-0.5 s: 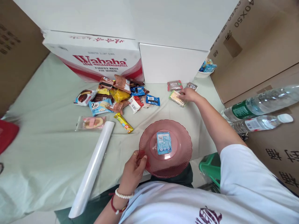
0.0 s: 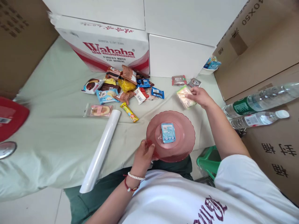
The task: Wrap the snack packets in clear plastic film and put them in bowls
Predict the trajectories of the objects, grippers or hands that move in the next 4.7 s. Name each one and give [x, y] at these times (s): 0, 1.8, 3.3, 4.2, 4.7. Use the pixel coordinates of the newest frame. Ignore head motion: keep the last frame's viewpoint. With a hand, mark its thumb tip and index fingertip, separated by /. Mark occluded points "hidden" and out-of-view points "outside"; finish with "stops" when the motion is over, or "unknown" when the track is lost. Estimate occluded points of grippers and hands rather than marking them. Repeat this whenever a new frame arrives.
pink translucent bowl: [171, 136] [171, 135] [171, 136] [179, 122] [184, 89]
pale yellow-green snack packet: [186, 97] [188, 87] stops
dark grey snack packet: [194, 83] [197, 84] [176, 84] stops
red-edged snack packet: [179, 80] [179, 80] [179, 79] [178, 129] [184, 96]
left hand: [157, 143]/[153, 143] [160, 147]/[157, 145] [160, 147]/[158, 147] [171, 134]/[164, 127] [180, 95]/[175, 95]
right hand: [184, 96]/[189, 94] [194, 79]/[195, 80] [178, 76]/[180, 77] [186, 135]/[190, 127] [216, 146]/[214, 143]

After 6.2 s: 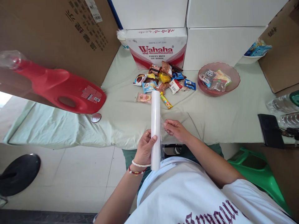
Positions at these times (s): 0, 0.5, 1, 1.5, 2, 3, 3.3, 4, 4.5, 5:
roll of plastic film: [156, 129] [153, 133] [157, 137] [159, 131] [161, 128] [158, 128] [150, 133] [139, 127] stops
sheet of clear plastic film: hidden [163, 125] [168, 131] [172, 128] [171, 123] [182, 122] [177, 124] [167, 123] [166, 123] [174, 124]
left hand: [157, 135]/[155, 133] [154, 131]/[159, 133] [159, 141]/[163, 140] [167, 137]/[163, 135] [159, 133]/[161, 129] [167, 132]/[161, 129] [157, 130]/[151, 130] [144, 122]/[139, 124] [175, 127]/[171, 115] [187, 139]/[184, 125]
right hand: [163, 124]/[168, 130] [175, 115]/[173, 123] [162, 114]/[160, 117] [181, 107]/[169, 119] [171, 118]/[172, 123] [198, 113]/[198, 119] [196, 113]/[197, 120] [187, 111]/[188, 117] [186, 112]/[187, 116] [187, 96]/[189, 98]

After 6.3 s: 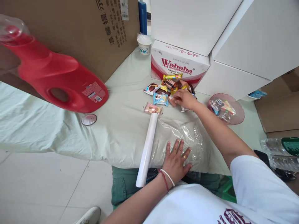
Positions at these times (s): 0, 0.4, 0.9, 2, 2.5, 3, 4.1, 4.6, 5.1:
roll of plastic film: [147, 149] [147, 149] [147, 149] [148, 146] [148, 146] [147, 144] [141, 144] [137, 142] [130, 141]
sheet of clear plastic film: [180, 142] [180, 142] [180, 142] [180, 142] [180, 142] [179, 146] [179, 150] stops
reddish-brown snack packet: [175, 96] [176, 98] [203, 129] [190, 136] [174, 139] stops

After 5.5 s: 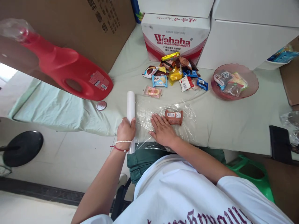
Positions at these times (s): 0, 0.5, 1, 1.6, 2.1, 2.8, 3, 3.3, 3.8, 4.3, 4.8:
roll of plastic film: [131, 122] [129, 122] [118, 113] stops
sheet of clear plastic film: [168, 123] [168, 123] [168, 123] [174, 124] [171, 125] [171, 126] [167, 126] [171, 126] [172, 127] [167, 119] [168, 116]
reddish-brown snack packet: [174, 117] [174, 117] [174, 117] [174, 117] [173, 118] [186, 113] [173, 120] [181, 129] [164, 122] stops
left hand: [134, 119]/[131, 121] [127, 117]/[126, 121] [124, 113]/[117, 112] [147, 125]/[154, 119] [151, 128]/[154, 123] [151, 130]/[154, 120] [151, 127]/[155, 118] [153, 119]/[153, 109] [153, 120]/[151, 108] [145, 125]/[153, 116] [148, 117]/[150, 118]
right hand: [149, 132]/[150, 119] [151, 131]/[152, 119] [152, 134]/[153, 121] [156, 141]/[152, 131] [177, 125]/[176, 115] [186, 118]/[184, 107] [174, 125]/[170, 115] [181, 133]/[176, 123] [165, 127]/[161, 117] [181, 141]/[174, 131] [187, 130]/[183, 128]

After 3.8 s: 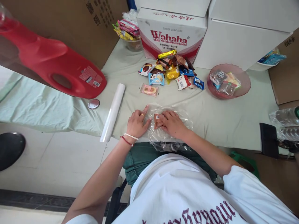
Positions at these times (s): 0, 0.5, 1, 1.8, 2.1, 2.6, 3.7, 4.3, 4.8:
sheet of clear plastic film: [169, 126] [165, 117] [166, 114] [163, 116] [166, 115] [164, 114] [162, 116] [164, 114] [165, 115]
left hand: [150, 118]/[148, 106] [141, 124]/[150, 114] [145, 115]/[146, 116] [141, 116]/[142, 120] [140, 116]/[142, 120] [140, 117]/[142, 119] [138, 123]/[136, 119] [162, 126]/[169, 120] [163, 126]/[168, 120]
right hand: [162, 126]/[159, 115] [179, 139]/[172, 129] [185, 128]/[181, 127] [177, 111]/[178, 121] [165, 117]/[170, 125] [162, 115]/[167, 122] [162, 110]/[164, 112] [163, 111]/[166, 111] [179, 119]/[179, 117]

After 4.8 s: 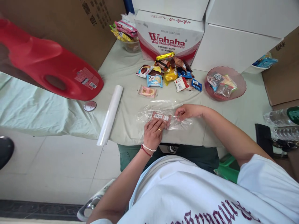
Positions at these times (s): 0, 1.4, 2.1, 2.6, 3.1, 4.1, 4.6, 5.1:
sheet of clear plastic film: [164, 118] [160, 116] [162, 116] [154, 115] [160, 117] [163, 120] [158, 123] [152, 125]
left hand: [161, 128]/[167, 123] [159, 125]/[162, 117] [159, 123]/[161, 115] [159, 123]/[161, 123] [134, 118]/[133, 116] [161, 129]/[168, 118] [156, 130]/[161, 123] [138, 137]/[142, 134]
right hand: [178, 122]/[177, 119] [147, 102]/[146, 103] [161, 105]/[162, 96] [158, 119]/[155, 120] [158, 127]/[148, 124] [176, 121]/[174, 119] [149, 114]/[148, 114] [142, 125]/[147, 117]

